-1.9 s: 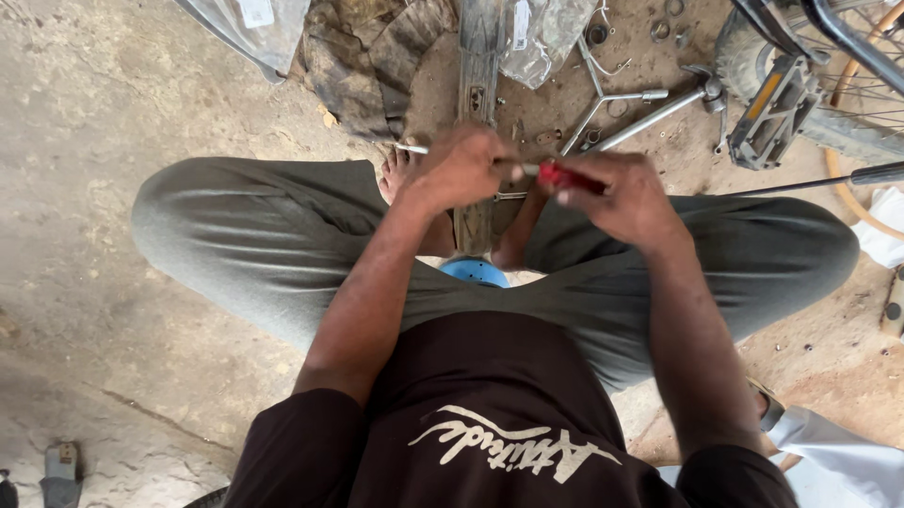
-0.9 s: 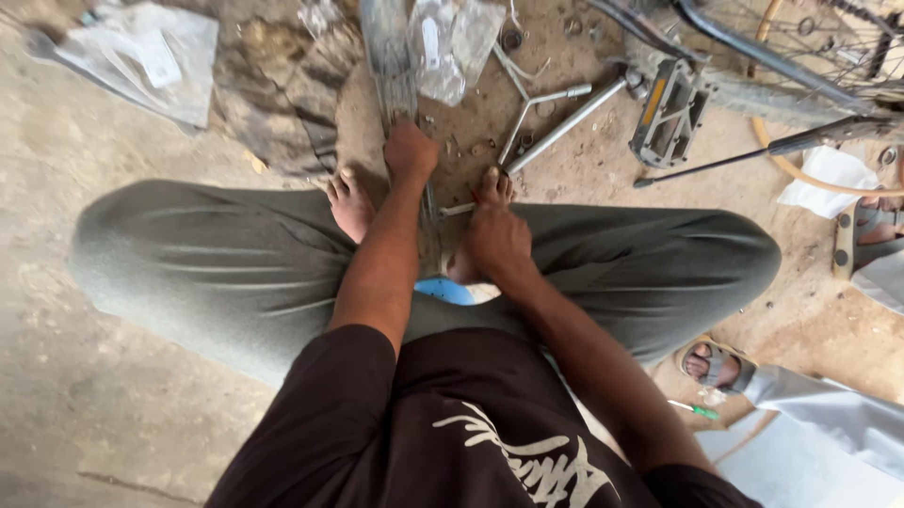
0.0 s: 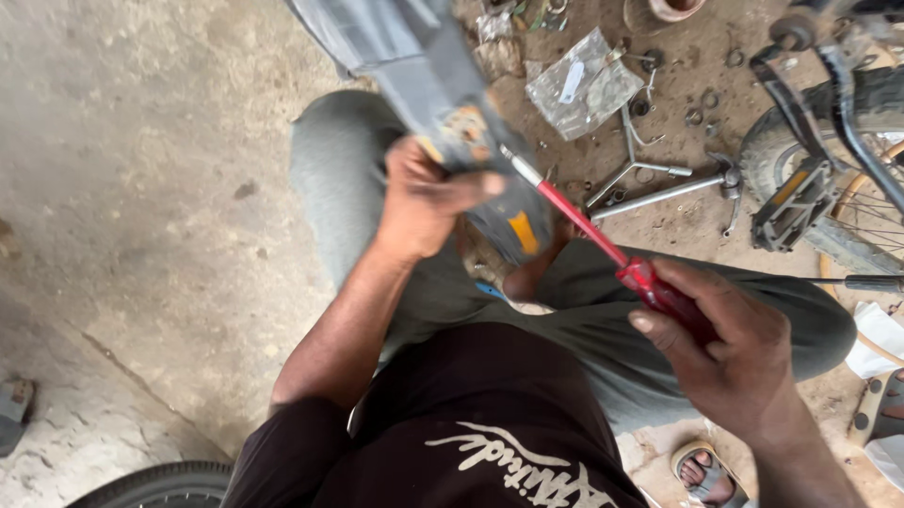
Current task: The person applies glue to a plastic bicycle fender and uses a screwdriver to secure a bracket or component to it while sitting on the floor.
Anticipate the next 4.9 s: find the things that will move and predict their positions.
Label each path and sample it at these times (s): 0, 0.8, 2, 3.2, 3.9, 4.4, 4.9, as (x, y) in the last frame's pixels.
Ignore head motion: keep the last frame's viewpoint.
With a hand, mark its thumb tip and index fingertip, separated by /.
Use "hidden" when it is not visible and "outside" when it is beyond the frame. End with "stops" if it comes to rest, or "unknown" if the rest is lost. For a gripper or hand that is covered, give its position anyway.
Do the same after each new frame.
red-handled screwdriver: (621, 260) (619, 268) (626, 278) (630, 273) (633, 274) (642, 262) (605, 283)
grey plastic fender with orange arrow: (463, 130) (465, 137) (461, 143) (419, 160) (440, 165) (424, 159) (385, 190)
left hand: (495, 183)/(488, 144) (503, 165)/(492, 113) (498, 160)/(487, 117) (464, 183)/(445, 143) (476, 185)/(463, 144) (465, 188)/(444, 135) (384, 226)/(405, 152)
right hand: (638, 316)/(664, 262) (645, 341)/(668, 272) (664, 329)/(659, 278) (703, 337)/(651, 296) (686, 327)/(669, 274) (721, 334)/(703, 271) (662, 352)/(645, 306)

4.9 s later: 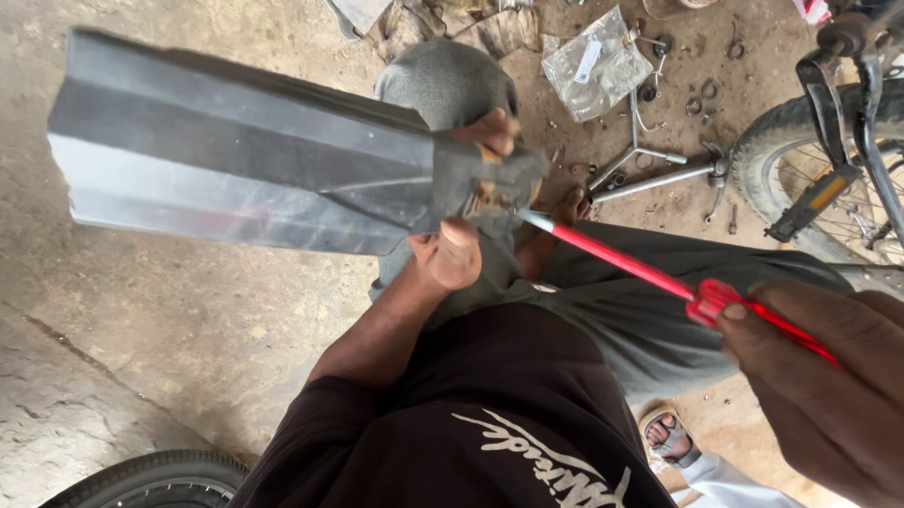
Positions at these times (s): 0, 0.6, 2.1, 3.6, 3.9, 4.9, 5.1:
red-handled screwdriver: (685, 292) (712, 296) (694, 282) (707, 270) (709, 263) (705, 241) (708, 258)
grey plastic fender with orange arrow: (483, 192) (513, 174) (514, 174) (519, 166) (513, 152) (520, 148) (522, 151)
left hand: (468, 229)/(488, 150) (508, 194)/(530, 131) (490, 178)/(526, 138) (534, 160)/(542, 129) (540, 152)/(546, 120) (529, 156)/(537, 114) (530, 161)/(532, 104)
right hand: (742, 361)/(737, 318) (767, 378)/(773, 324) (756, 333)/(745, 262) (791, 343)/(750, 271) (763, 330)/(743, 266) (768, 298)/(746, 243) (753, 304)/(733, 245)

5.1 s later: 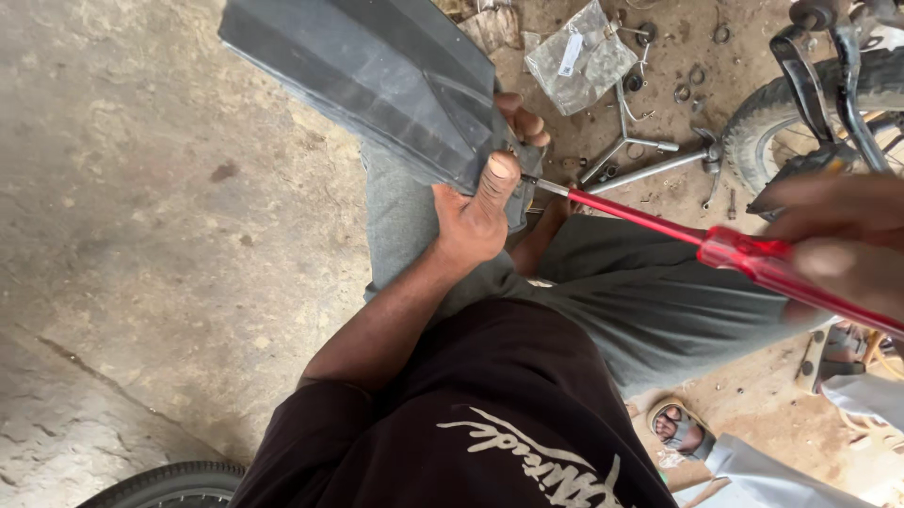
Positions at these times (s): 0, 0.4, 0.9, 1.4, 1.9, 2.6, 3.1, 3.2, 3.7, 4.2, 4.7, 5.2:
red-handled screwdriver: (698, 238) (673, 246) (654, 241) (651, 245) (675, 251) (546, 175) (610, 153) (589, 156) (488, 154) (524, 127) (598, 122) (540, 140)
grey plastic fender with orange arrow: (494, 152) (496, 142) (493, 160) (498, 163) (506, 169) (472, 117) (468, 118) (483, 127) (482, 119) (485, 131) (472, 131) (462, 123)
left hand: (503, 162)/(500, 105) (499, 139)/(509, 101) (469, 137)/(499, 105) (483, 140)/(507, 121) (488, 149)/(519, 125) (470, 153)/(438, 88) (379, 99)/(481, 39) (401, 86)/(505, 53) (441, 70)/(512, 65) (443, 74)/(501, 50) (378, 97)/(491, 64) (373, 78)/(469, 52)
right hand: (748, 281)/(722, 224) (724, 310)/(704, 267) (700, 296)/(682, 251) (710, 303)/(690, 229) (728, 293)/(710, 238) (537, 218)/(561, 197) (567, 227)/(586, 179) (552, 209)/(573, 181) (502, 166)/(485, 120) (507, 156)/(527, 144) (553, 144)/(553, 117) (525, 193)/(535, 179)

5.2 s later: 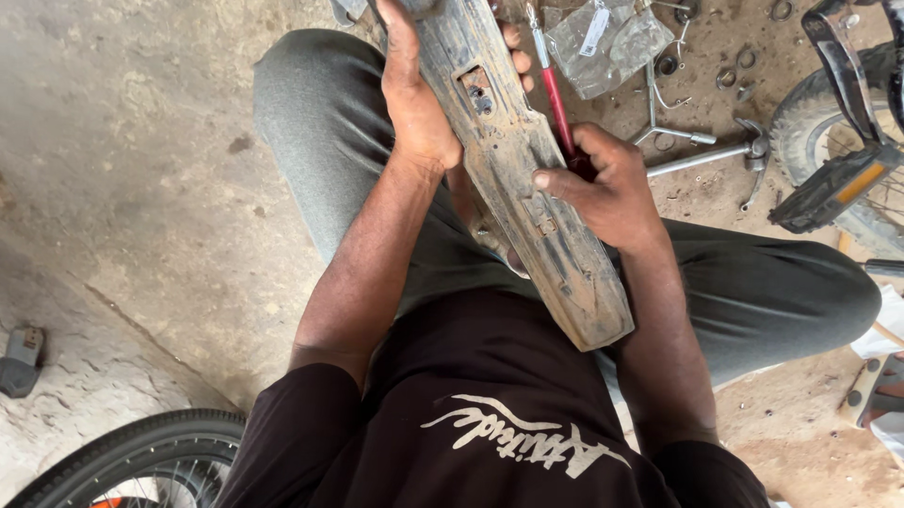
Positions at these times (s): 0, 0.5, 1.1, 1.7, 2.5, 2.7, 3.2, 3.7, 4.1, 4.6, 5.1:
red-handled screwdriver: (561, 120) (565, 64) (607, 96) (597, 99) (708, 180) (691, 173) (660, 120) (651, 56) outside (520, 74) (550, 110)
grey plastic fender with orange arrow: (476, 92) (494, 53) (508, 71) (554, 59) (555, 89) (542, 62) outside outside outside (430, 0) (475, 27)
steel claw hammer: (692, 161) (692, 161) (692, 161) (692, 161) (692, 161) (751, 140) (675, 84) (640, 67) stops
dirty brown rag: (411, 18) (411, 18) (411, 18) (411, 18) (411, 18) (411, 18) (411, 18) (411, 18) (411, 18) outside outside
left hand: (381, 31)/(489, 12) (457, 42)/(471, 42) (474, 38)/(471, 67) (559, 71)/(544, 59) (550, 109)/(550, 99) (534, 77)/(539, 73) unknown
right hand: (537, 176)/(551, 162) (558, 119)/(546, 106) (563, 114)/(576, 86) (555, 124)/(569, 98) (695, 167)/(694, 174) (686, 156)/(688, 165) (652, 102)/(652, 106) (622, 62)/(627, 61) outside (502, 63)/(497, 62) (533, 104)/(533, 99)

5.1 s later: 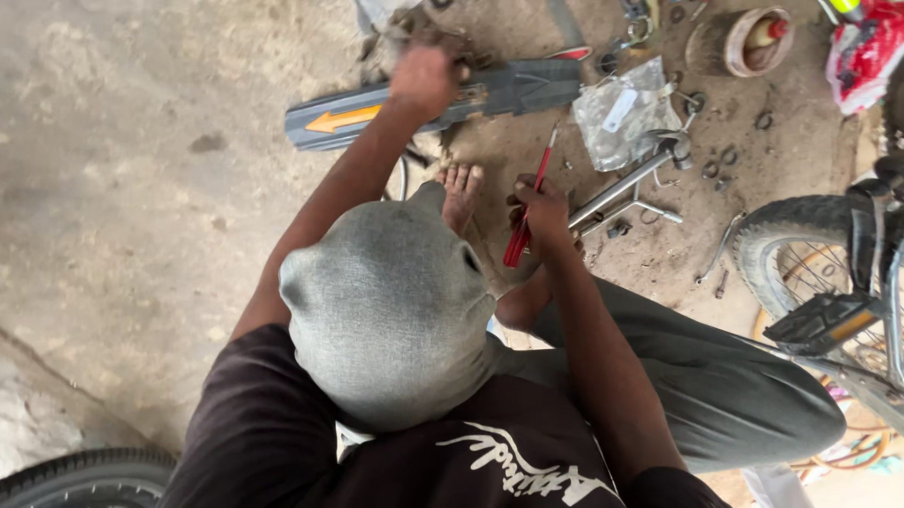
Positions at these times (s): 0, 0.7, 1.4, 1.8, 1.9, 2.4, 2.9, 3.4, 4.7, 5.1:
red-handled screwdriver: (534, 195) (519, 194) (508, 146) (507, 137) (506, 134) (510, 104) (502, 108) (512, 126) (512, 105) (537, 113)
grey plastic fender with orange arrow: (466, 96) (460, 101) (469, 87) (465, 84) (464, 85) (465, 75) (468, 72) (471, 78) (471, 70) (465, 66)
dirty brown rag: (424, 35) (405, 34) stops
left hand: (461, 75)/(447, 67) (459, 107)/(450, 72) (465, 103)/(455, 63) (464, 97)/(452, 66) (463, 96)/(451, 62) (472, 96)/(452, 62) (466, 93)/(454, 60) (467, 95)/(455, 63) (475, 96)/(461, 54) (468, 82)/(450, 27)
right hand: (520, 187)/(518, 179) (505, 211)/(509, 187) (515, 173)/(519, 151) (520, 172)/(514, 143) (521, 165)/(513, 137) (524, 115)/(521, 106) (512, 136)/(508, 108) (538, 169)/(522, 125) (538, 148)/(526, 107) (548, 154)/(543, 117)

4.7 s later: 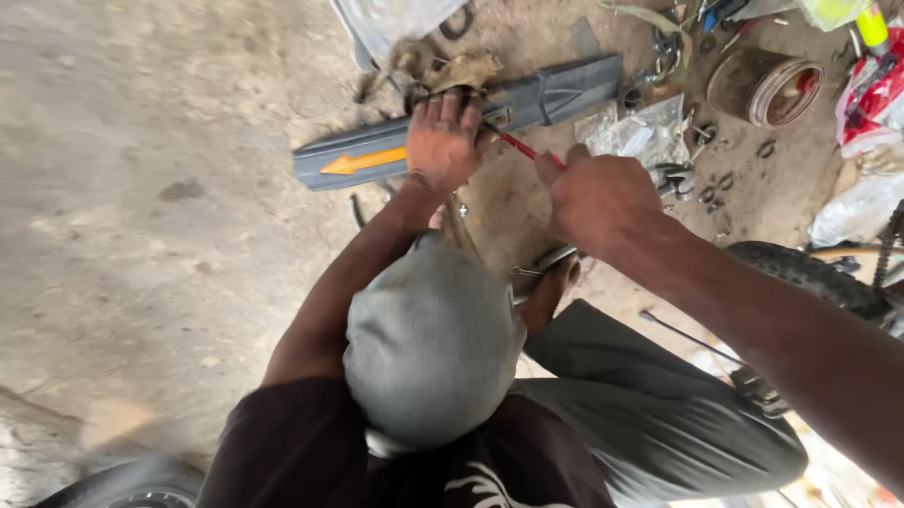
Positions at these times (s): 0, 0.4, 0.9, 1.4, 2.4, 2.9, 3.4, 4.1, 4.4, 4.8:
red-handled screwdriver: (538, 158) (567, 168) (411, 203) (530, 201) (564, 171) (551, 162) (554, 161) (558, 148) (548, 154) (558, 161)
grey plastic fender with orange arrow: (492, 116) (490, 118) (490, 118) (490, 118) (477, 100) (490, 107) (492, 108) (496, 112) (492, 114) (494, 120)
left hand: (488, 133)/(474, 92) (484, 123)/(467, 69) (360, 156)/(383, 162) (465, 190)/(466, 181) (472, 128)/(444, 86) (491, 123)/(465, 87) (486, 121)/(463, 84) (491, 125)/(461, 87) (490, 133)/(459, 93) (492, 134)/(466, 96)
right hand: (567, 203)/(553, 159) (577, 209)/(573, 173) (440, 267)/(447, 224) (566, 237)/(574, 206) (583, 207)/(580, 181) (565, 191)/(569, 163) (570, 194)/(571, 169) (570, 164)/(571, 152) (564, 184)/(559, 152) (579, 189)/(563, 150)

